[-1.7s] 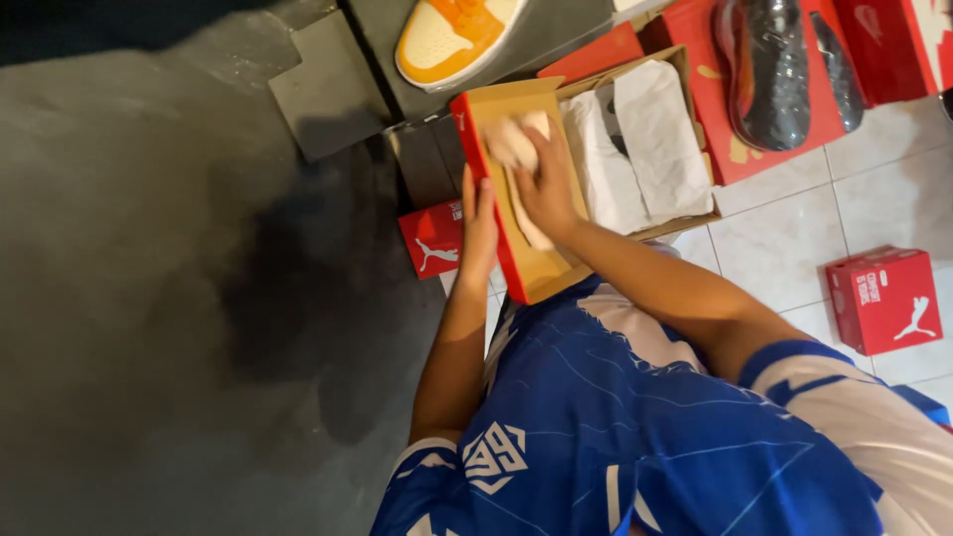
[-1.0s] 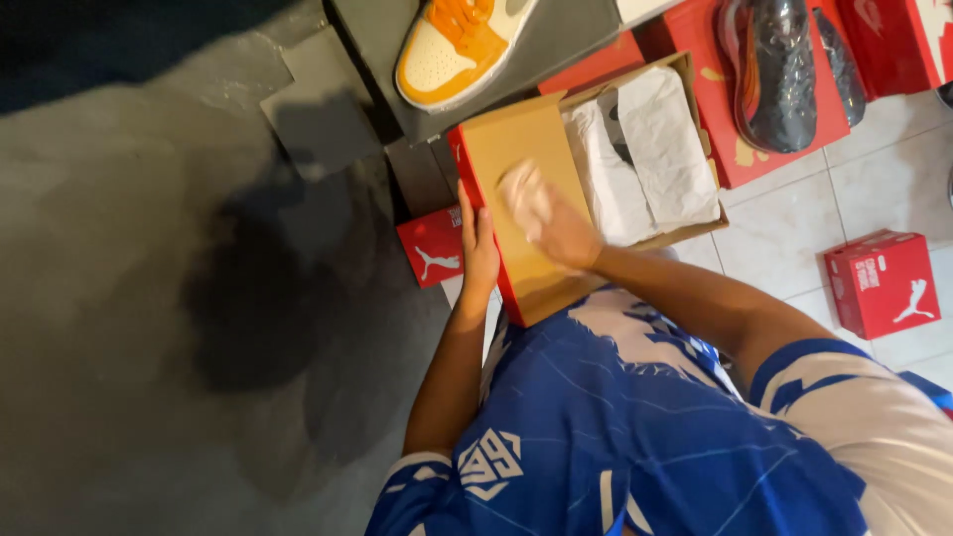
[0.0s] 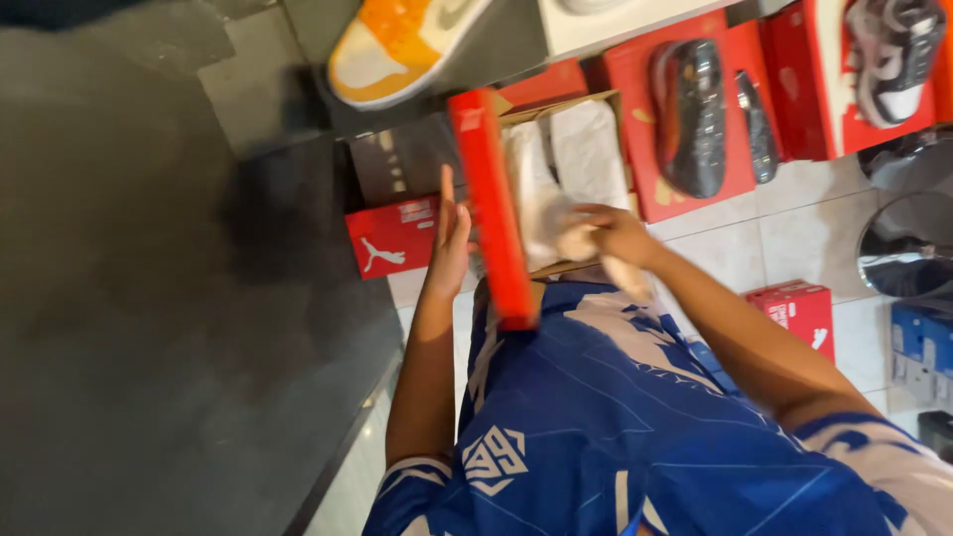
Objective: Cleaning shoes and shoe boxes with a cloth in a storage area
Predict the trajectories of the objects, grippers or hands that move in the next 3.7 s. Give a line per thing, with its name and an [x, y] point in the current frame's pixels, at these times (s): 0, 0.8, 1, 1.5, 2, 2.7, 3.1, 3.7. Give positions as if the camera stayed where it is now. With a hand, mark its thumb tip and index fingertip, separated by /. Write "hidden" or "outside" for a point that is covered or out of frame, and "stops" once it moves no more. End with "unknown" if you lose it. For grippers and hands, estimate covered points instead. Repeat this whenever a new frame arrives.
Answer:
cream cleaning cloth: [588, 247] [674, 267] [645, 270] [508, 288] [470, 262] [445, 250] [452, 263] [592, 289]
red Puma shoe box with white logo: [548, 194] [572, 222] [514, 266] [410, 274] [390, 259] [385, 252] [404, 273] [393, 233]
left hand: [461, 200]/[446, 168] [540, 238]/[501, 223] [494, 286]/[465, 279] [445, 292]/[442, 300] [421, 278]/[419, 276] [389, 277]/[401, 264] [391, 302]/[396, 295] [599, 303]/[578, 272]
right hand: [586, 237]/[573, 222] [641, 248]/[627, 232] [626, 249]/[613, 231] [464, 282]/[470, 290] [463, 242]/[467, 233] [435, 232]/[436, 221] [460, 247]/[454, 248] [596, 270]/[587, 257]

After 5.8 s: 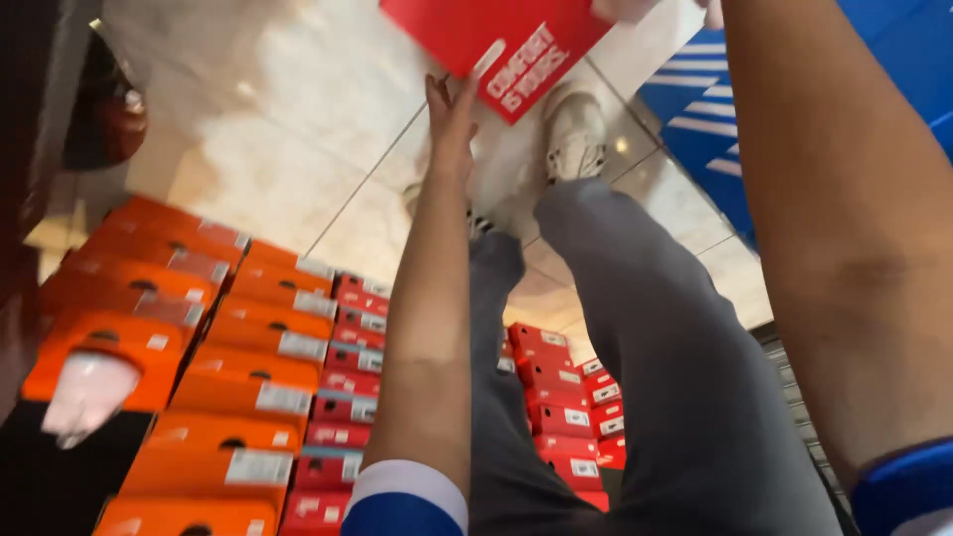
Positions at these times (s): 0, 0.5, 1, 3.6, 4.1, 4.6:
cream cleaning cloth: hidden [556, 61] hidden [631, 498] outside outside
red Puma shoe box with white logo: [499, 42] [389, 78] hidden outside outside outside
left hand: [469, 73]/[430, 74] [370, 175]/[350, 180] unknown

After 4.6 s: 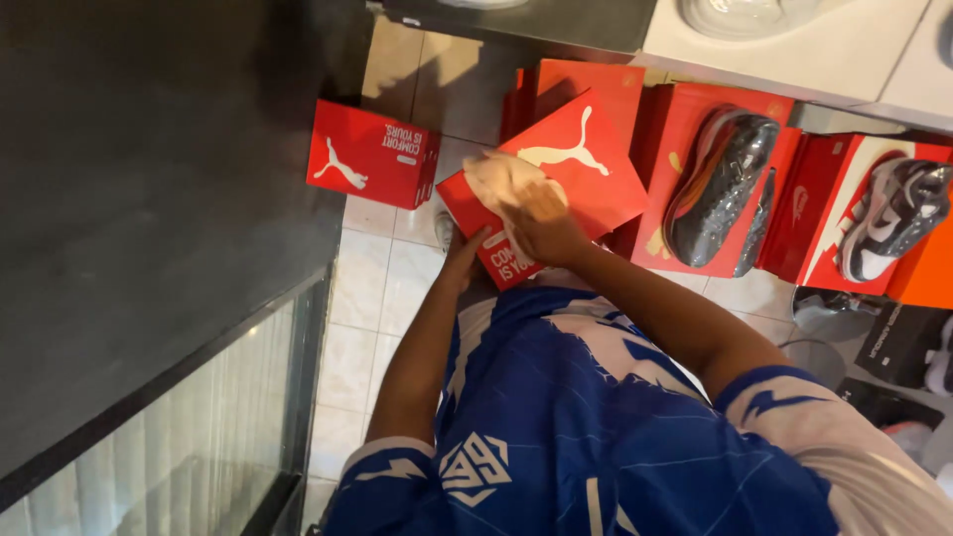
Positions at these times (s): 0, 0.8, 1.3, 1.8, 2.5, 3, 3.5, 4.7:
cream cleaning cloth: [503, 185] [647, 159] [625, 111] [587, 189] [602, 235] [582, 257] [588, 290] [463, 166]
red Puma shoe box with white logo: [548, 186] [536, 181] [528, 181] [534, 173] [544, 162] [556, 171] [564, 170] [534, 173]
left hand: [494, 221]/[470, 212] [488, 228]/[478, 221] [483, 207]/[470, 177] [507, 195]/[481, 164] [540, 187]/[489, 168] [527, 198]/[500, 176] [534, 189]/[505, 162] [420, 174]/[407, 148]
right hand: [524, 201]/[525, 217] [639, 175]/[672, 157] [635, 128]/[651, 121] [593, 198]/[590, 198] [606, 255]/[602, 246] [582, 252]/[576, 238] [589, 299]/[597, 293] [461, 179]/[473, 148]

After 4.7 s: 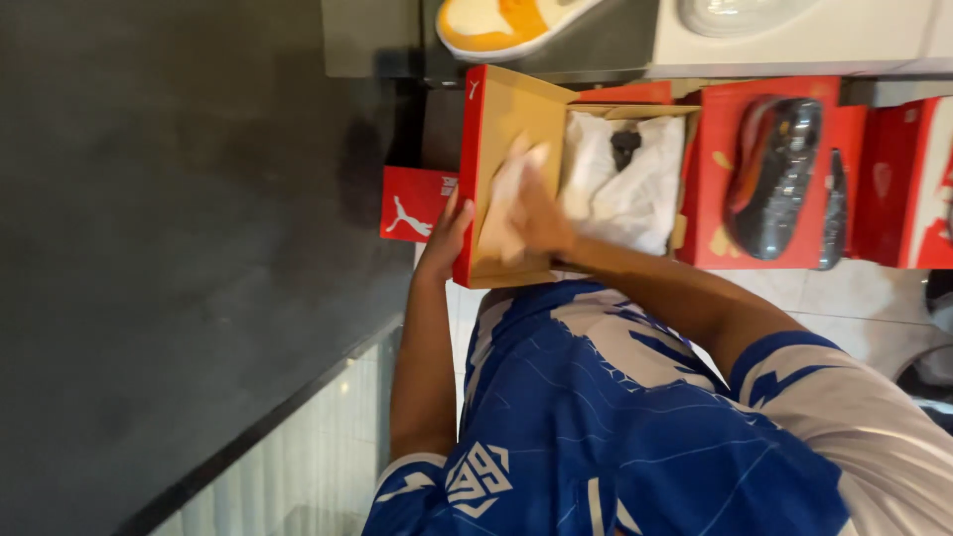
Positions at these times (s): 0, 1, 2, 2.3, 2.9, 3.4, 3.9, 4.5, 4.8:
cream cleaning cloth: [514, 191] [549, 137] [743, 319] [709, 301] [529, 280] [517, 230] [506, 229] [493, 252] [541, 276]
red Puma shoe box with white logo: [578, 179] [565, 189] [609, 186] [616, 204] [441, 243] [441, 208] [438, 207] [431, 214] [431, 193]
left hand: [473, 195]/[460, 178] [461, 201]/[456, 185] [591, 192]/[567, 175] [588, 217]/[562, 203] [446, 267]/[443, 277] [435, 223]/[426, 234] [436, 227]/[432, 232] [423, 248]/[428, 247] [478, 272]/[486, 271]
right hand: [513, 202]/[521, 172] [529, 164]/[560, 139] [710, 285]/[721, 285] [666, 275]/[663, 249] [505, 252]/[518, 250] [502, 208]/[509, 211] [498, 203]/[506, 196] [499, 230]/[502, 229] [543, 257]/[541, 243]

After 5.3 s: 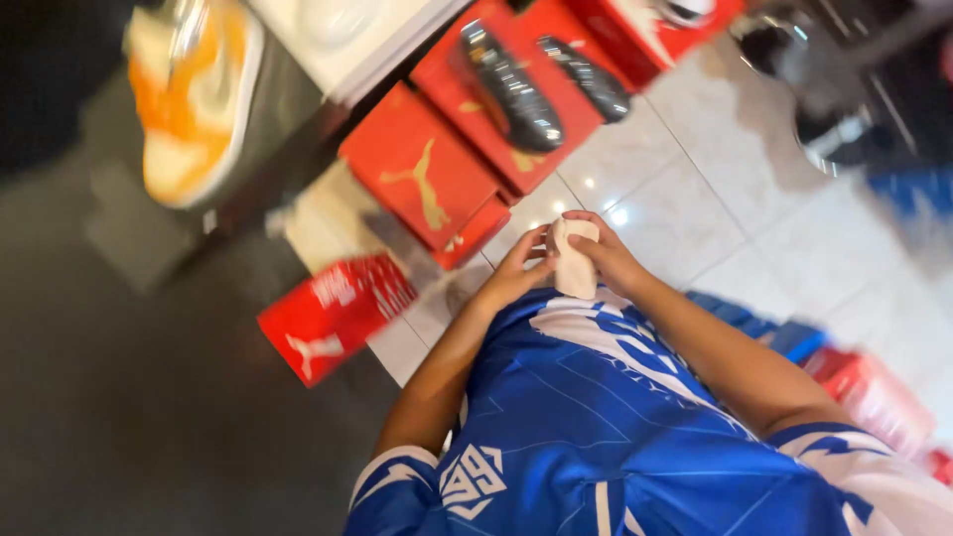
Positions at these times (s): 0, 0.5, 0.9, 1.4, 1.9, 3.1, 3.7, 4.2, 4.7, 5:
cream cleaning cloth: [575, 256] [543, 313] [576, 327] [546, 261] [557, 273] [908, 341] [823, 429] [787, 394] [855, 360] [828, 292]
red Puma shoe box with gold logo: [418, 171] [418, 171] [432, 168] [450, 175] [461, 187] hidden hidden hidden hidden hidden
small red Nike shoe box: [864, 395] [864, 395] [864, 395] [864, 395] [864, 395] [864, 395] [864, 395] [819, 404] [832, 398] [768, 358]
small pink sneaker: hidden hidden hidden hidden hidden [860, 447] [860, 447] [838, 425] [847, 411] [784, 362]
left hand: [555, 261]/[547, 226] [507, 250]/[506, 231] [469, 233]/[467, 196] [474, 241]/[476, 208] [519, 248]/[509, 221] [921, 329]/[936, 325] [879, 383]/[873, 380] [869, 420]/[851, 399] [870, 413]/[848, 403] [808, 381]/[788, 377]
right hand: [566, 237]/[564, 213] [552, 295]/[560, 276] [577, 308]/[586, 291] [541, 242]/[546, 232] [556, 253]/[560, 238] [900, 339]/[918, 337] [842, 437]/[819, 441] [802, 401]/[770, 406] [865, 366]/[813, 361] [842, 296]/[789, 296]

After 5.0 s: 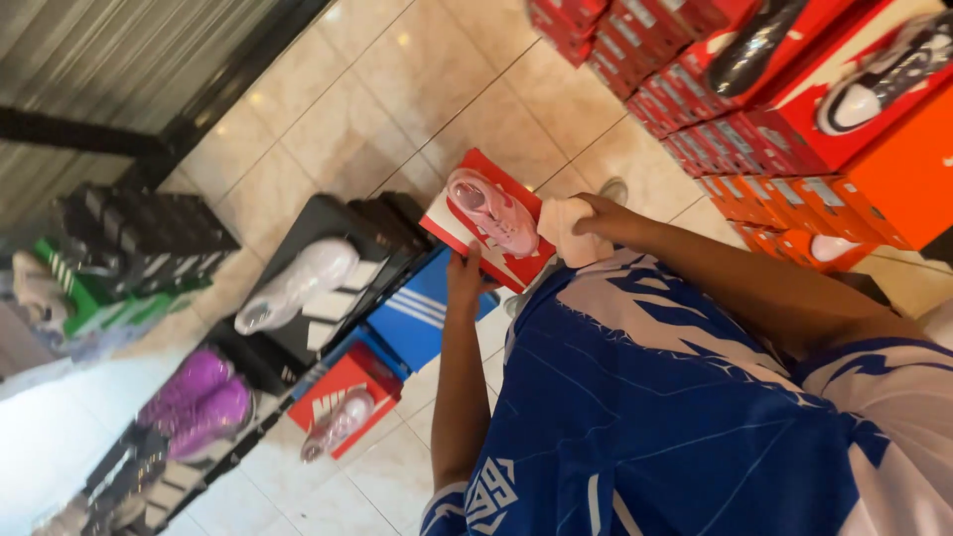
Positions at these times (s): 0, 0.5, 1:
cream cleaning cloth: [572, 231] [672, 82] outside
small red Nike shoe box: [488, 222] [580, 62] outside
small pink sneaker: [493, 213] [605, 25] outside
left hand: [474, 242]/[469, 245] [570, 39]/[555, 51] outside
right hand: [572, 232]/[562, 206] [675, 77]/[669, 55] outside

